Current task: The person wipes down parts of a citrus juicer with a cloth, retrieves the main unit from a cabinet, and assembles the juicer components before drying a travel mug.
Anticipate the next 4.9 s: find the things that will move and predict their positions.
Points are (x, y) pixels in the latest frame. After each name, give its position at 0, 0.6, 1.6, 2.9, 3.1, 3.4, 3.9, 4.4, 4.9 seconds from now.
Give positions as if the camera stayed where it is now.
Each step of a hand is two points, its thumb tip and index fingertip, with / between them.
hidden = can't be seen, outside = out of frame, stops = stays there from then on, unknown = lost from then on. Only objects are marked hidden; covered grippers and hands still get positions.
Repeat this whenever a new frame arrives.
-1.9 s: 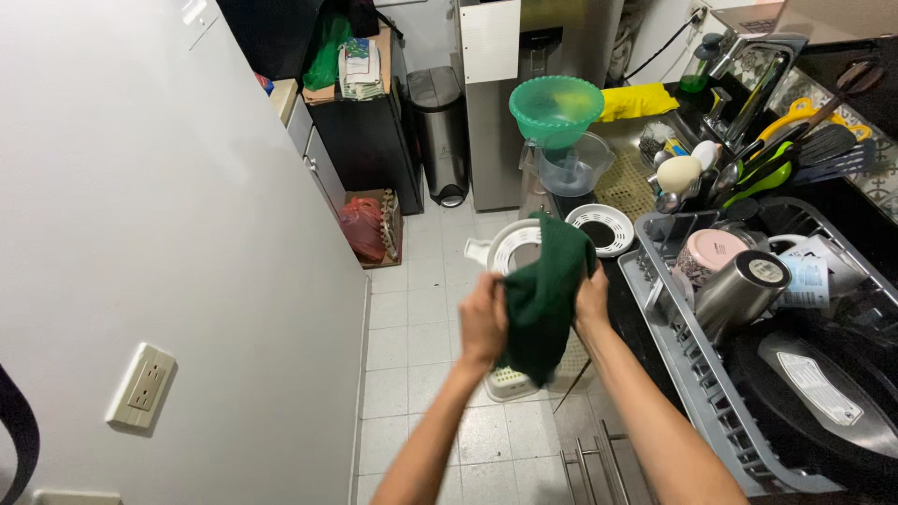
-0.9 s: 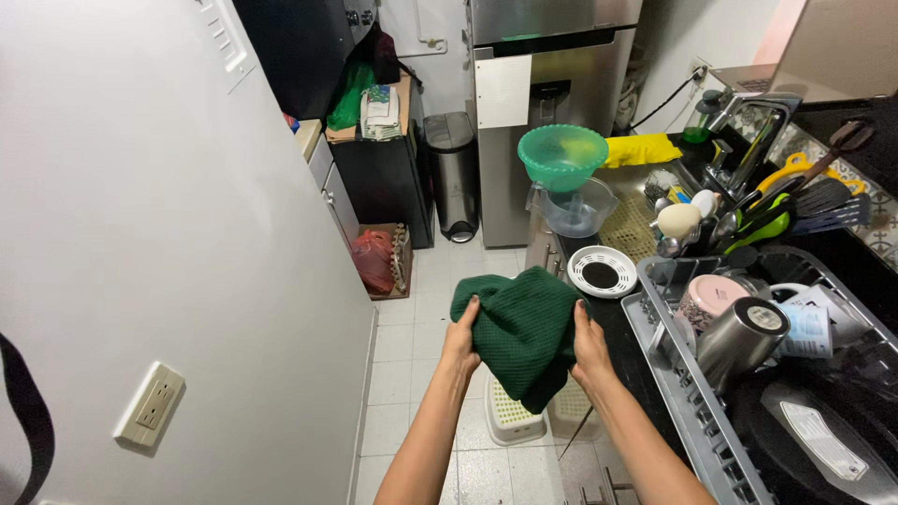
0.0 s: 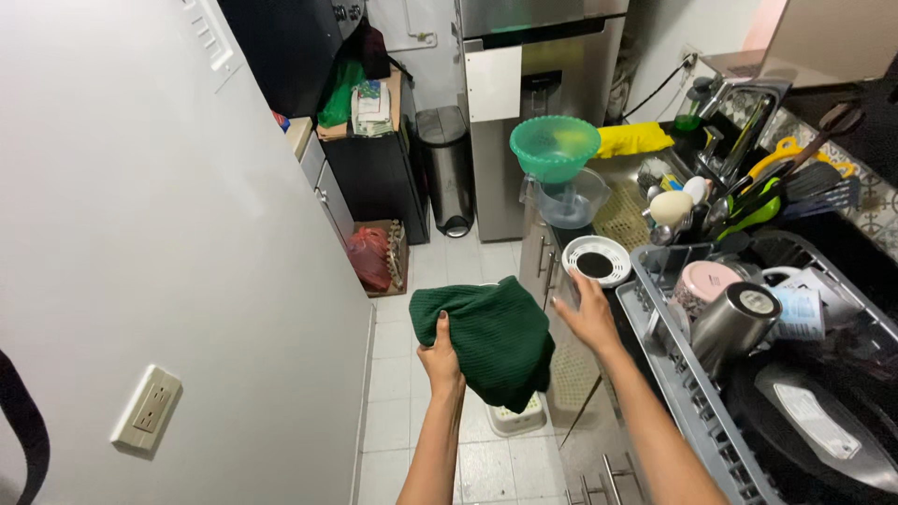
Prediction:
dark green cloth: (491, 338) (488, 354) (507, 360) (513, 383) (518, 381) (518, 395) (535, 360) (544, 339) (549, 340)
left hand: (445, 310)/(448, 316) (434, 330)/(437, 338) (467, 343)/(464, 351) (480, 320)/(480, 342) (480, 323)/(481, 349) (491, 328)/(460, 316) (548, 340)/(522, 309) (565, 364)/(555, 329) (560, 364)/(541, 338)
right hand: (554, 301)/(570, 268) (529, 370)/(529, 366) (553, 297)/(558, 299) (526, 347)/(528, 339) (540, 339)/(546, 342) (535, 339)/(540, 358) (556, 323)/(556, 342) (573, 329)/(572, 340) (580, 325)/(577, 339)

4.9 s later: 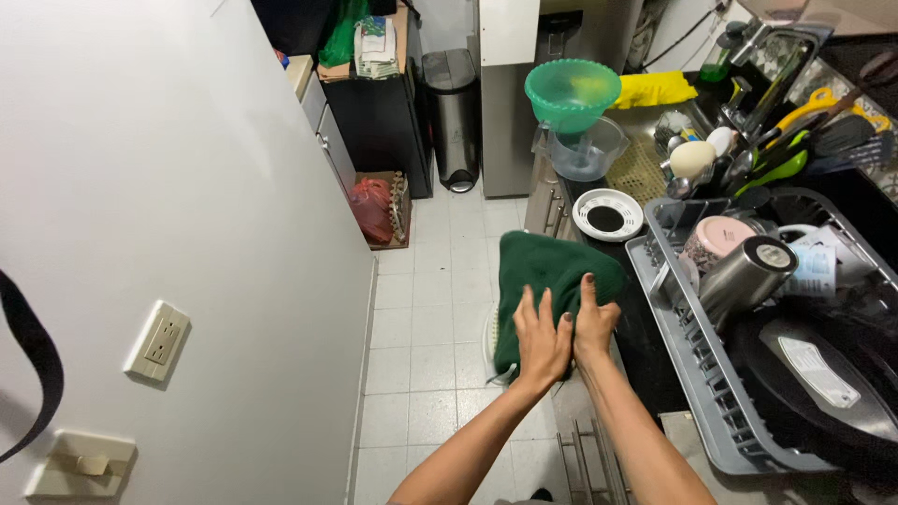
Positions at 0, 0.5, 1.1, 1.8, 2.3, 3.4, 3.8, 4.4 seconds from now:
dark green cloth: (556, 292) (527, 367) (529, 333) (541, 315) (560, 299) (551, 330) (553, 345) (544, 341)
white juicer ring with tab: hidden hidden hidden (503, 267) (515, 260) (515, 287) (508, 282) (506, 302)
left hand: (566, 315)/(548, 289) (566, 301)/(563, 292) (499, 256)/(496, 289) (499, 258)/(507, 253) (473, 252)/(494, 257) (488, 254)/(487, 273) (487, 248)/(495, 262) (489, 299)/(492, 291)
right hand: (587, 278)/(583, 292) (554, 310)/(554, 318) (534, 299)/(545, 286) (555, 255)/(561, 268) (632, 258)/(620, 255) (586, 288)/(571, 281) (540, 299)/(551, 288) (528, 344)/(517, 325)

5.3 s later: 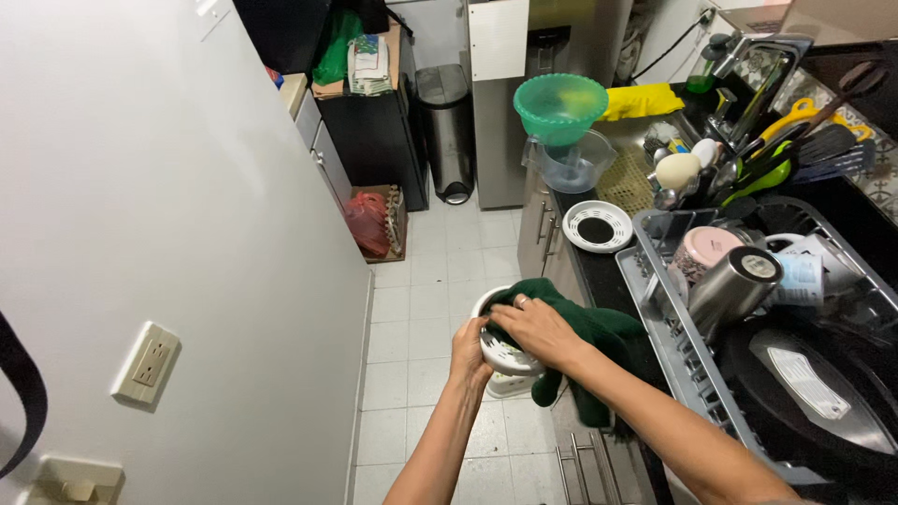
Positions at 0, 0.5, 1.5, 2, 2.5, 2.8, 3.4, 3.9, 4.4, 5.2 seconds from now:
dark green cloth: (578, 339) (558, 385) (740, 347) (787, 378) (765, 367) stops
white juicer ring with tab: (508, 334) (515, 327) (546, 319) (544, 325) (528, 318) (522, 312) (494, 295) (516, 298) (504, 306) (531, 298)
white slotted strainer insert: (596, 227) (596, 227) (596, 227) (596, 227) (596, 227) (596, 227) (581, 230) (521, 225) (490, 252) (467, 254)
left hand: (490, 315)/(487, 313) (495, 320)/(490, 307) (515, 303)/(519, 296) (510, 307)/(511, 303) (497, 304)/(496, 303) (496, 306)/(494, 305) (469, 287)/(463, 285) (479, 263)/(483, 260) (478, 287)/(472, 277) (458, 280)/(470, 276)
right hand: (507, 320)/(489, 314) (528, 342)/(538, 349) (778, 238)/(807, 257) (872, 300)/outside (670, 283)/(667, 269) (595, 290)/(608, 268) (575, 262)/(574, 259) (539, 267)/(526, 259) (530, 286)/(517, 265) (561, 294)/(562, 294)

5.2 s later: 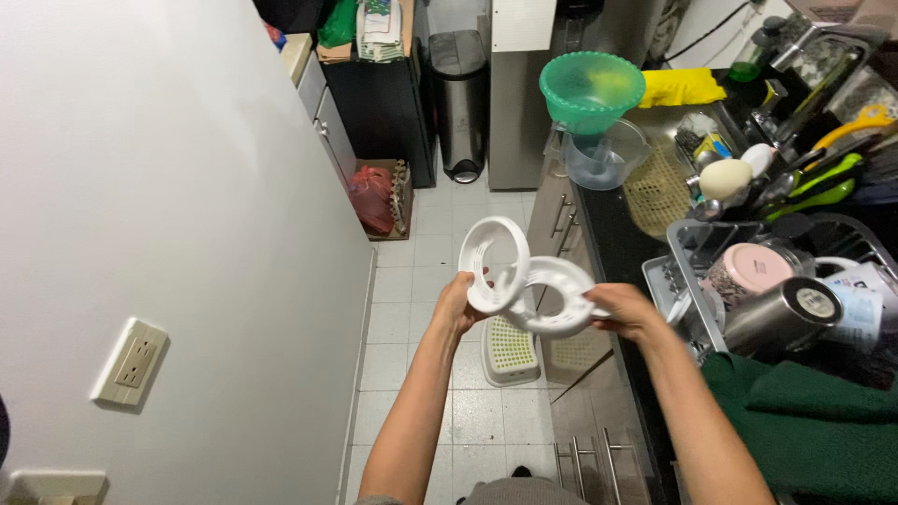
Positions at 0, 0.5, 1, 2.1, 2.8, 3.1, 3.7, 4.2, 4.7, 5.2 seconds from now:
white juicer ring with tab: (547, 297) (568, 232) (532, 246) (507, 260) (518, 250) (522, 255) (551, 257) (576, 197) (613, 149) (619, 152)
white slotted strainer insert: (494, 264) (488, 258) (497, 285) (510, 255) hidden hidden hidden (589, 188) (623, 133) (630, 137)
left hand: (472, 276)/(485, 271) (466, 274)/(465, 277) (473, 262)/(474, 271) (469, 254)/(501, 242) (534, 271)/(490, 220) (518, 252)/(494, 226) (551, 256)/(533, 225) (578, 228)/(567, 196) (579, 131)/(582, 143) (589, 149)/(583, 154)
right hand: (581, 296)/(581, 295) (606, 242)/(604, 248) (569, 245)/(569, 256) (537, 280)/(532, 296) (537, 277)/(526, 295) (539, 283)/(529, 305) (568, 288)/(552, 302) (571, 228)/(570, 239) (632, 162)/(635, 165) (626, 157)/(631, 169)

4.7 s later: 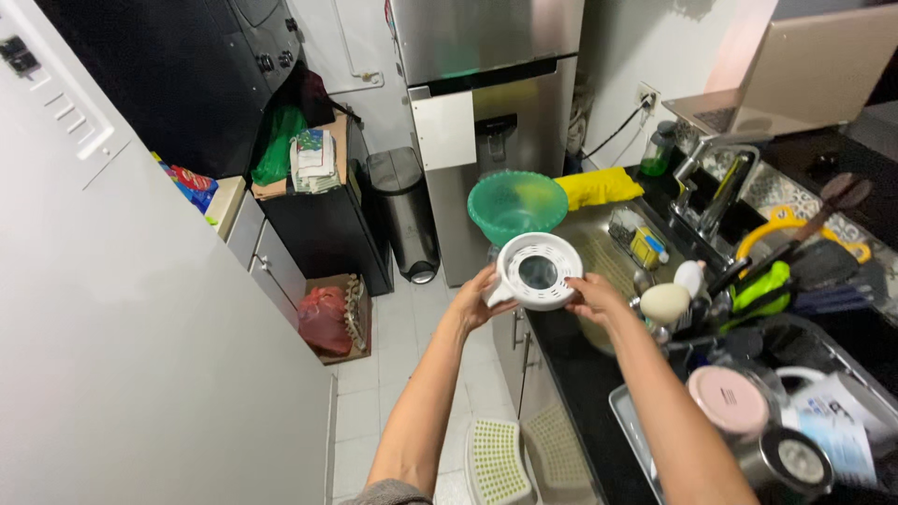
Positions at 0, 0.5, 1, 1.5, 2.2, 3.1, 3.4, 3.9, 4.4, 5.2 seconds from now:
white juicer ring with tab: (539, 271) (549, 265) (555, 264) (558, 277) stops
white slotted strainer insert: (539, 272) (549, 266) (555, 264) (558, 279) stops
clear plastic juicer pitcher: (535, 282) (535, 282) (545, 286) (550, 303) (553, 298) (551, 303) (547, 298) (543, 300) stops
left hand: (498, 263)/(506, 270) (519, 266)/(514, 270) (501, 273)/(497, 250) (503, 294)/(506, 280) (515, 291)/(510, 278) (503, 298)/(504, 283) (514, 288)/(506, 283) (511, 296)/(510, 282) (510, 304)/(504, 292) (510, 306)/(505, 293)
right hand: (561, 279)/(566, 278) (556, 271)/(565, 278) (573, 270)/(577, 278) (580, 281)/(593, 281) (581, 278)/(599, 283) (559, 278)/(567, 277) (552, 282)/(566, 288) (534, 310)/(546, 298) (544, 304)/(545, 291) (533, 304)/(529, 292)

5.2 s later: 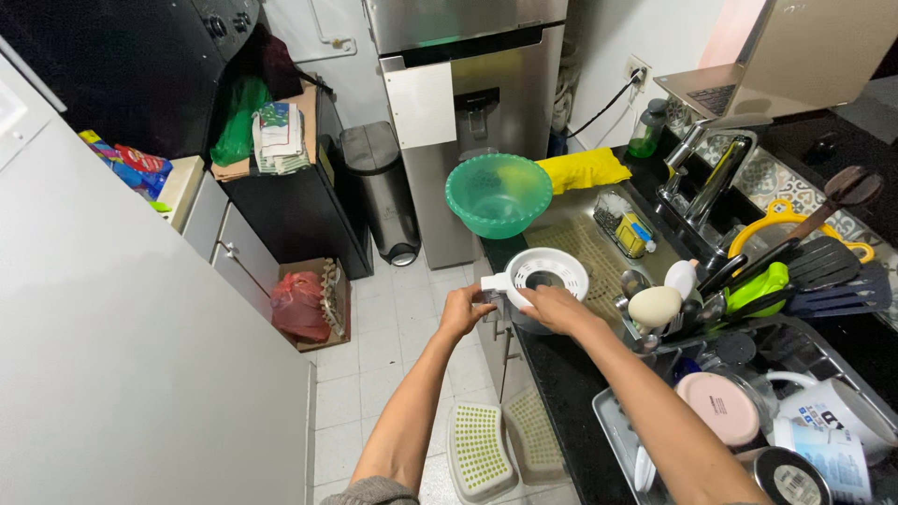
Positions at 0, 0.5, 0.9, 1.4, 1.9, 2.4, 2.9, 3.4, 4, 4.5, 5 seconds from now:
left hand: (497, 308)/(492, 294) (495, 307)/(492, 292) (495, 308)/(492, 293) (497, 309)/(493, 294) (494, 307)/(492, 292) (494, 308)/(491, 294) (494, 308)/(492, 292) (494, 311)/(491, 296) (497, 311)/(497, 276) (442, 449)/(445, 461) outside
right hand: (522, 308)/(518, 293) (521, 313)/(520, 296) (524, 313)/(522, 297) (517, 309)/(521, 295) (519, 313)/(524, 298) (525, 314)/(525, 292) (516, 317)/(523, 291) (514, 321)/(526, 300) (519, 318)/(532, 294) (510, 367)/(509, 354) outside

